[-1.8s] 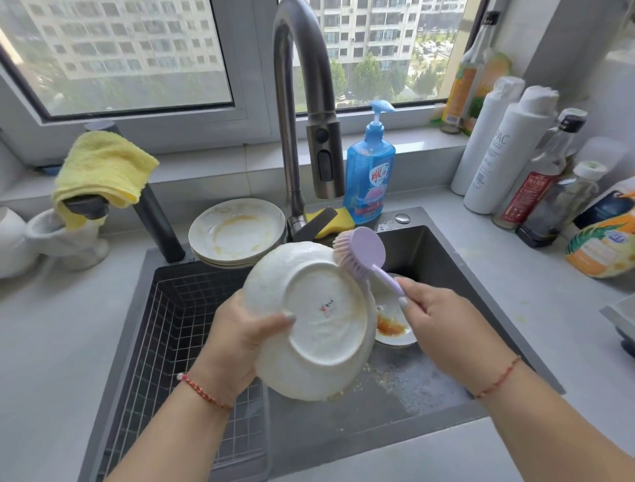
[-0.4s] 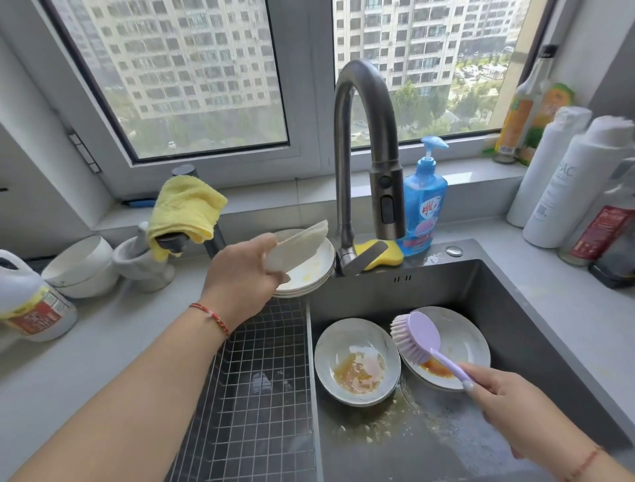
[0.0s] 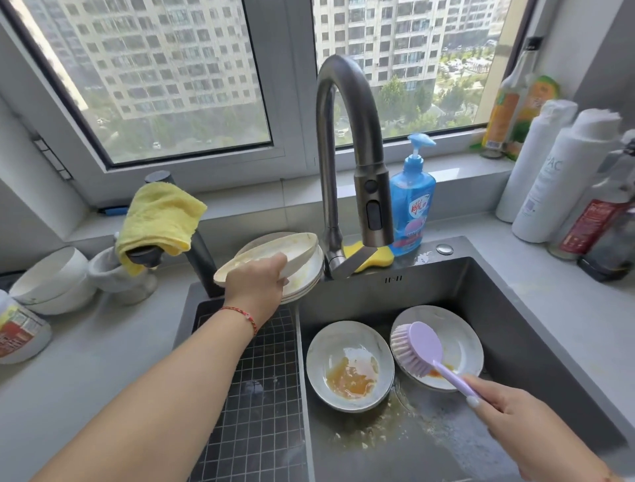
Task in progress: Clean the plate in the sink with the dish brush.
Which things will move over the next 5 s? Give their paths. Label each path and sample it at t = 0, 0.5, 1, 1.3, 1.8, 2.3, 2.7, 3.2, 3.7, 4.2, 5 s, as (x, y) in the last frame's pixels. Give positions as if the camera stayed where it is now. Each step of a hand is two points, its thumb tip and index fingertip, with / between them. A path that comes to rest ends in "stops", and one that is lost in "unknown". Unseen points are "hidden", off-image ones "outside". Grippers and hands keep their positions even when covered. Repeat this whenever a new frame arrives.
purple dish brush: (437, 364) (446, 366) (455, 369) (465, 368) (471, 371) (472, 378) (478, 378) (436, 372) (401, 404) (436, 435) (383, 388)
white deep plate: (349, 365) (349, 365) (349, 365) (349, 365) (350, 363) (355, 353) (365, 350) (395, 379) (407, 392) (392, 379) (385, 370)
left hand: (284, 273)/(276, 270) (283, 302)/(283, 300) (295, 292)/(298, 283) (337, 360)/(333, 351) (340, 396)/(333, 394) (347, 379)/(340, 378) (348, 364)/(347, 367) (353, 385)/(371, 381) (353, 390)/(375, 387) (341, 383)/(362, 376) (332, 366)/(357, 367)
right hand: (469, 388)/(439, 363) (479, 390)/(451, 365) (486, 392)/(458, 367) (498, 395)/(471, 376) (502, 396)/(476, 378) (503, 403)/(478, 389) (519, 416)/(483, 394) (465, 395)/(438, 387) (430, 417)/(391, 398) (470, 444)/(437, 409) (410, 396)/(387, 396)

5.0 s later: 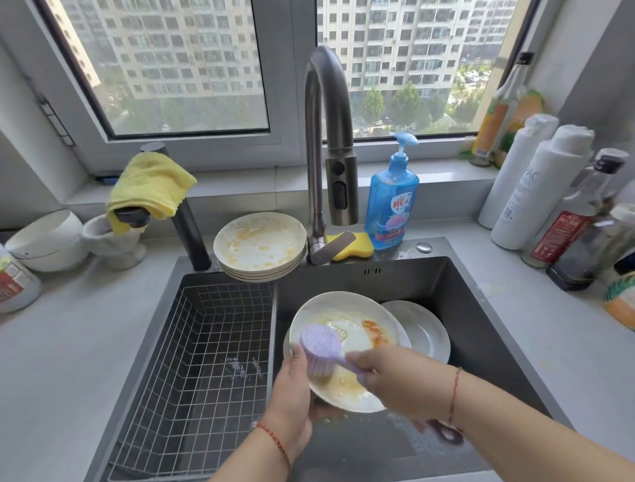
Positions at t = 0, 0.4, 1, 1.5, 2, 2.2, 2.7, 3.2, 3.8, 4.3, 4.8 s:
purple dish brush: (338, 359) (392, 352) (368, 323) (395, 354) (392, 380) (394, 365) (354, 325) (406, 309) (424, 405) (412, 388) (361, 340)
white deep plate: (347, 348) (342, 345) (351, 352) (343, 354) (334, 343) (336, 345) (352, 356) (355, 351) (366, 359) (344, 370) (327, 361)
left hand: (297, 338)/(322, 343) (295, 332)/(315, 334) (308, 335)/(327, 338) (302, 336)/(314, 333) (298, 331)/(310, 321) (304, 330)/(315, 321) (303, 335)/(319, 336) (292, 325)/(324, 330) (353, 440)/(346, 405) (343, 422)/(346, 388) (328, 365)/(311, 353)
right hand: (361, 366)/(342, 367) (412, 362)/(401, 357) (385, 335)/(365, 341) (413, 364)/(403, 354) (422, 389)/(408, 385) (422, 382)/(402, 369) (377, 339)/(353, 331) (396, 351)/(399, 365) (403, 383)/(402, 383) (393, 349)/(383, 370) (382, 370)/(362, 334)

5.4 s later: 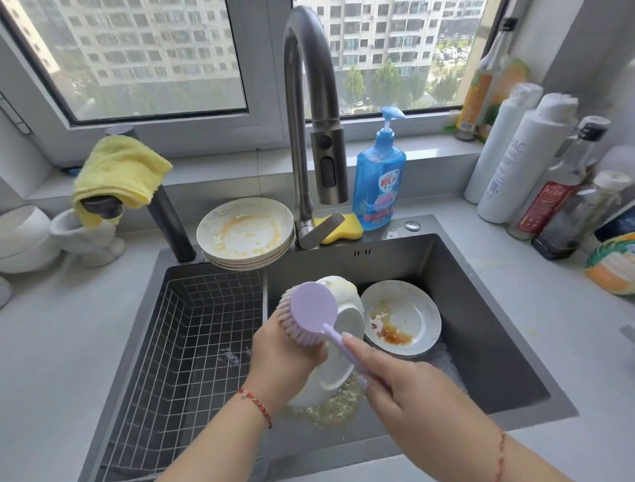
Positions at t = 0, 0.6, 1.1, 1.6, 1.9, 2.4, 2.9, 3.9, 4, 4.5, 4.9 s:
purple dish brush: (330, 331) (344, 315) (382, 340) (408, 302) (370, 279) (380, 299) (383, 302) (397, 323) (401, 324) (396, 275) (387, 280)
white deep plate: (327, 348) (324, 351) (313, 309) (340, 331) (343, 367) (313, 335) (312, 329) (329, 301) (331, 299) (344, 340) (331, 346)
left hand: (326, 345)/(315, 312) (324, 351)/(311, 327) (320, 315)/(289, 292) (330, 341)/(300, 313) (341, 369)/(322, 343) (319, 340)/(296, 325) (313, 337)/(291, 322) (328, 312)/(297, 281) (332, 316)/(301, 280) (339, 349)/(311, 306) (329, 353)/(308, 329)
right hand: (360, 370)/(328, 330) (366, 346)/(337, 309) (376, 338)/(372, 352) (373, 340)/(388, 321) (376, 362)/(382, 315) (401, 330)/(384, 302) (403, 325)/(381, 305) (374, 324)/(378, 338) (370, 324)/(380, 333) (383, 338)/(397, 294) (400, 310)/(396, 287)

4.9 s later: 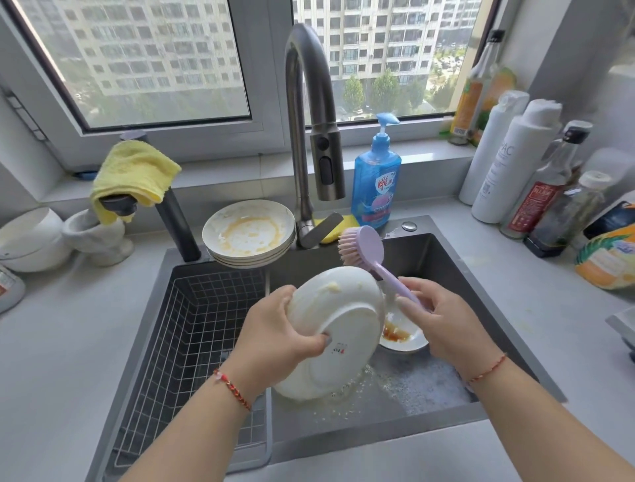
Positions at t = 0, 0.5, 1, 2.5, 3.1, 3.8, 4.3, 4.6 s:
purple dish brush: (382, 271) (319, 319) (351, 293) (369, 268) (326, 297) (328, 300) (392, 289) (370, 301)
white deep plate: (330, 332) (315, 330) (310, 321) (337, 339) (308, 330) (307, 332) (290, 317) (281, 311)
left hand: (328, 338)/(308, 317) (310, 316)/(294, 292) (309, 326)/(288, 313) (333, 348)/(321, 324) (312, 322)/(295, 306) (307, 335)/(292, 315) (276, 319)/(261, 283) (254, 308)/(256, 277)
right hand: (394, 299)/(390, 278) (349, 352)/(325, 312) (376, 324)/(352, 293) (371, 334)/(377, 293) (352, 335)/(332, 298) (351, 333)/(322, 309) (417, 309)/(391, 294) (395, 329)/(364, 316)

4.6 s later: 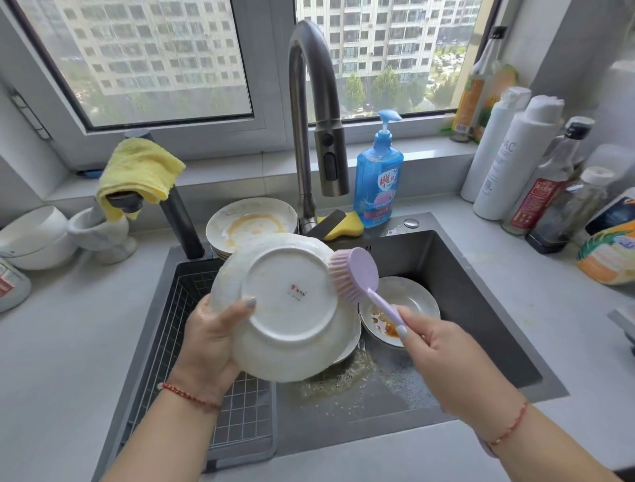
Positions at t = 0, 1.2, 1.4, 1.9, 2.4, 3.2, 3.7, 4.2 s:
purple dish brush: (374, 295) (334, 301) (325, 258) (325, 291) (351, 297) (367, 309) (383, 306) (399, 302)
white deep plate: (286, 306) (275, 291) (285, 291) (255, 266) (255, 209) (249, 221) stops
left hand: (259, 303)/(261, 273) (272, 285)/(255, 256) (281, 287)/(262, 257) (255, 257)/(232, 236) (249, 229)/(245, 211) (256, 260)/(255, 256) (246, 254)/(260, 254) (304, 301)/(310, 295)
right hand: (399, 323)/(369, 310) (361, 322)/(339, 291) (351, 279)/(340, 255) (355, 309)/(337, 297) (377, 316)/(356, 298) (391, 318)/(378, 290) unknown

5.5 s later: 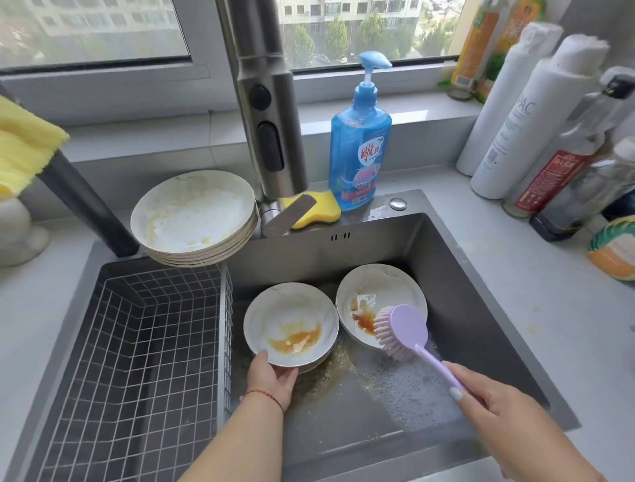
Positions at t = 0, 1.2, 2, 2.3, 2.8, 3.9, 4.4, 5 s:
purple dish brush: (420, 350) (368, 350) (350, 380) (304, 349) (308, 412) (364, 365) (326, 315) (295, 337)
white deep plate: (291, 324) (315, 334) (303, 334) (316, 348) (306, 349) (298, 344) (311, 350) (314, 353)
left hand: (269, 346)/(273, 351) (253, 338)/(287, 333) (230, 332)/(265, 322) (244, 338)/(274, 327) (232, 341)/(269, 334) (225, 337)/(261, 328) (235, 339)/(269, 328) (236, 337)/(271, 329)
right hand: (454, 375)/(437, 349) (400, 364)/(360, 354) (385, 402)/(358, 396) (333, 368)/(307, 357) (355, 428)/(332, 428) (393, 393)/(361, 334) (353, 337)/(322, 310) (327, 359)/(310, 355)

